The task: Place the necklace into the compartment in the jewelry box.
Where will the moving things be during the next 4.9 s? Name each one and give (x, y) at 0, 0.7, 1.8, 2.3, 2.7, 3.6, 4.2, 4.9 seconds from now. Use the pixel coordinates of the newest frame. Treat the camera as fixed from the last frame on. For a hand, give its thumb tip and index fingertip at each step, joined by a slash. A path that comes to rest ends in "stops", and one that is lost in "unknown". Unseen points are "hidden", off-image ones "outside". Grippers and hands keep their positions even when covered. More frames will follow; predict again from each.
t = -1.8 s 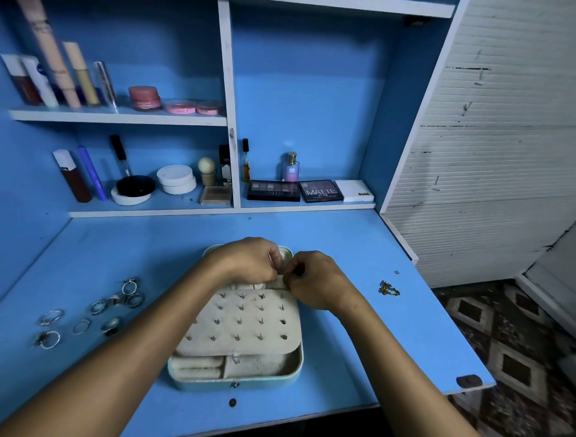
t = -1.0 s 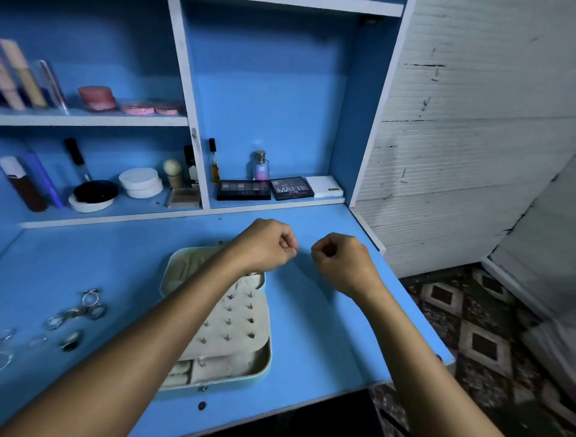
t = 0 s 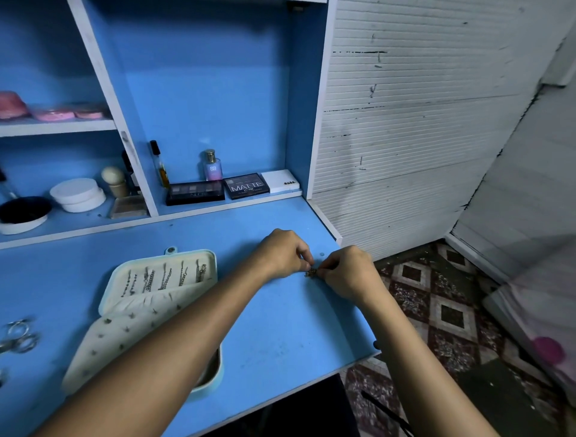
thin chain necklace: (312, 272) (313, 265) (241, 247) (184, 245) (176, 253) (180, 260) (186, 262) (181, 268)
left hand: (307, 266)/(311, 265) (308, 246)/(307, 246) (227, 229)/(230, 223) (182, 234)/(184, 229) (174, 241)/(177, 235) (166, 258)/(172, 256) (157, 259)/(175, 264) (171, 264)/(181, 266)
right hand: (318, 269)/(318, 270) (321, 252)/(318, 253) (263, 238)/(261, 236) (186, 250)/(202, 205) (173, 247)/(182, 204) (197, 244)/(198, 250) (206, 252)/(204, 253) (177, 254)/(191, 261)

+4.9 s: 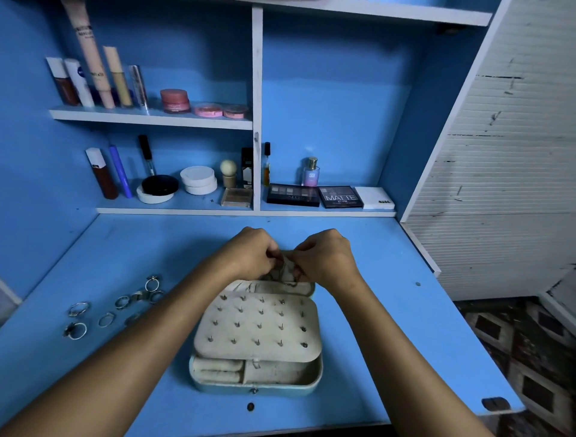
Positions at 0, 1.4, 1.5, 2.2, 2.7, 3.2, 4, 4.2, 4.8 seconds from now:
cream earring panel of the jewelry box: (257, 326) (257, 326) (257, 326) (257, 326) (257, 326) (257, 326) (261, 328) (262, 322) (262, 267)
left hand: (273, 258)/(280, 263) (277, 267)/(281, 281) (276, 263)/(285, 273) (281, 271)/(281, 285) (276, 279)/(286, 281) (218, 277)/(227, 272) (206, 314)/(221, 305) (203, 312)/(219, 304) (212, 286)/(217, 285)
right hand: (284, 251)/(295, 261) (304, 276)/(294, 283) (303, 276)/(294, 282) (305, 275)/(293, 283) (304, 283)/(292, 285) (323, 289)/(316, 289) (325, 313)/(309, 311) (322, 311)/(311, 309) (320, 287)/(308, 280)

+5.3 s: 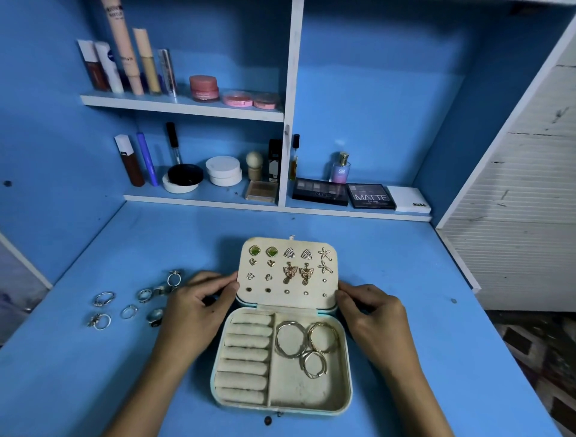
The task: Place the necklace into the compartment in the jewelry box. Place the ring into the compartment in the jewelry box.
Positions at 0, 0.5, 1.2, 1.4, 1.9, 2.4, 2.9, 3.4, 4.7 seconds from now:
cream earring panel of the jewelry box: (288, 273) (285, 280) (252, 302) stops
silver ring with ornate top: (100, 322) (100, 322) (99, 321) (99, 321) (99, 321) (100, 321) (136, 303) (226, 304) (245, 323)
silver ring with ornate top: (174, 278) (174, 278) (174, 278) (174, 278) (172, 279) (170, 278) (208, 261) (255, 293) (258, 323)
left hand: (234, 286)/(240, 273) (235, 287)/(241, 280) (175, 292)/(183, 288) (115, 299)/(123, 292) (93, 322)/(93, 313) (100, 323)/(99, 313) (134, 310)/(135, 302) (220, 307)/(225, 305) (248, 330)/(251, 325)
right hand: (340, 294)/(330, 284) (339, 295)/(333, 289) (283, 263)/(276, 255) (236, 252)/(228, 249) (181, 265)/(179, 271) (173, 271)/(170, 270) (210, 257)/(204, 251) (258, 293)/(253, 284) (260, 333)/(261, 335)

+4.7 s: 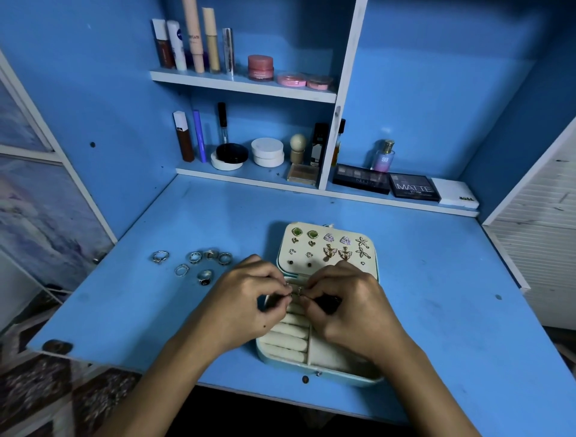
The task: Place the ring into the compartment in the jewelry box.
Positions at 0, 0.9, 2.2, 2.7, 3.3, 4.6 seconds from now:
wide patterned silver ring: (194, 257) hidden (197, 246) (258, 256) (282, 304) (286, 311)
silver band ring: (224, 259) hidden (251, 235) (288, 249) (300, 304) (294, 313)
left hand: (291, 296)/(293, 293) (222, 258)/(229, 252) (201, 249)/(204, 249) (258, 266)/(257, 263) (285, 305)/(285, 301) (284, 313)/(284, 313)
right hand: (303, 299)/(303, 303) (264, 258)/(265, 262) (255, 237)/(255, 246) (288, 257)/(289, 256) (302, 307)/(295, 297) (301, 317)/(292, 315)

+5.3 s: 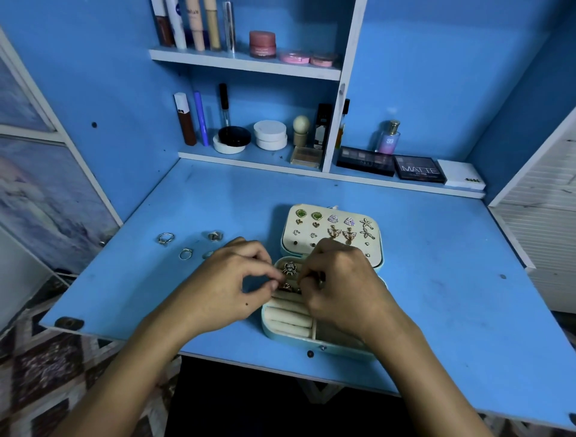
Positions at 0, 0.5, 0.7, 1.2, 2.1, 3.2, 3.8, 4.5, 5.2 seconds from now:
silver ring with black stone: (209, 255) (209, 255) (209, 255) (211, 258) (238, 261) (281, 294) (283, 295) (284, 300) (287, 300)
silver ring with pale stone: (214, 236) (214, 236) (214, 236) (217, 231) (292, 243) (307, 285) (296, 292) (295, 299) (296, 300)
left hand: (279, 283)/(287, 281) (212, 258)/(211, 249) (215, 257)/(211, 253) (214, 257)/(212, 259) (246, 267)/(245, 254) (289, 297)/(291, 285) (288, 301)/(293, 285) (290, 302)/(293, 292) (286, 305)/(287, 300)
right hand: (309, 277)/(298, 285) (256, 225)/(242, 223) (239, 227)/(228, 222) (221, 234)/(221, 232) (291, 256)/(295, 250) (315, 289)/(303, 269) (311, 294)/(297, 281) (305, 302)/(295, 290) (299, 306)/(285, 298)

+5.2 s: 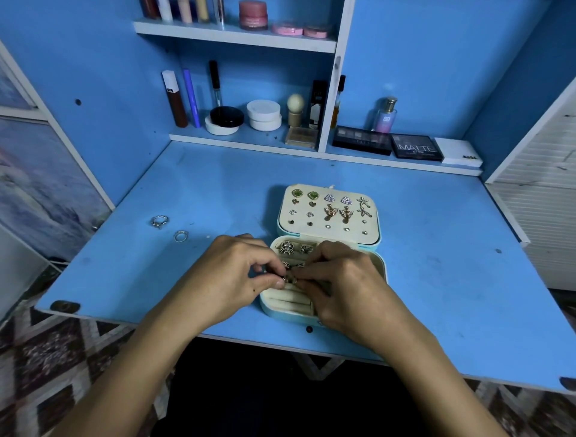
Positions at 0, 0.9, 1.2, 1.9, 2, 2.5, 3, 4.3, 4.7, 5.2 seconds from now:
slim silver ring with setting: (159, 222) (159, 222) (159, 222) (162, 222) (162, 222) (163, 222) (211, 214) (283, 298) (284, 301) (285, 303)
thin silver ring: (181, 236) (181, 236) (181, 236) (181, 236) (179, 236) (187, 231) (248, 215) (296, 300) stops
left hand: (285, 284)/(285, 279) (281, 276)/(286, 277) (241, 245)/(249, 247) (164, 225)/(163, 212) (163, 226)/(163, 216) (162, 227)/(161, 222) (215, 219)/(218, 209) (284, 296)/(291, 286) (286, 300)/(286, 297) (285, 301)/(288, 298)
right hand: (297, 283)/(284, 276) (307, 278)/(295, 280) (285, 245)/(273, 247) (184, 231)/(183, 224) (178, 234)/(181, 224) (189, 228)/(194, 229) (258, 212)/(248, 209) (300, 298)/(298, 299) (301, 301)/(293, 298) (301, 306)/(294, 305)

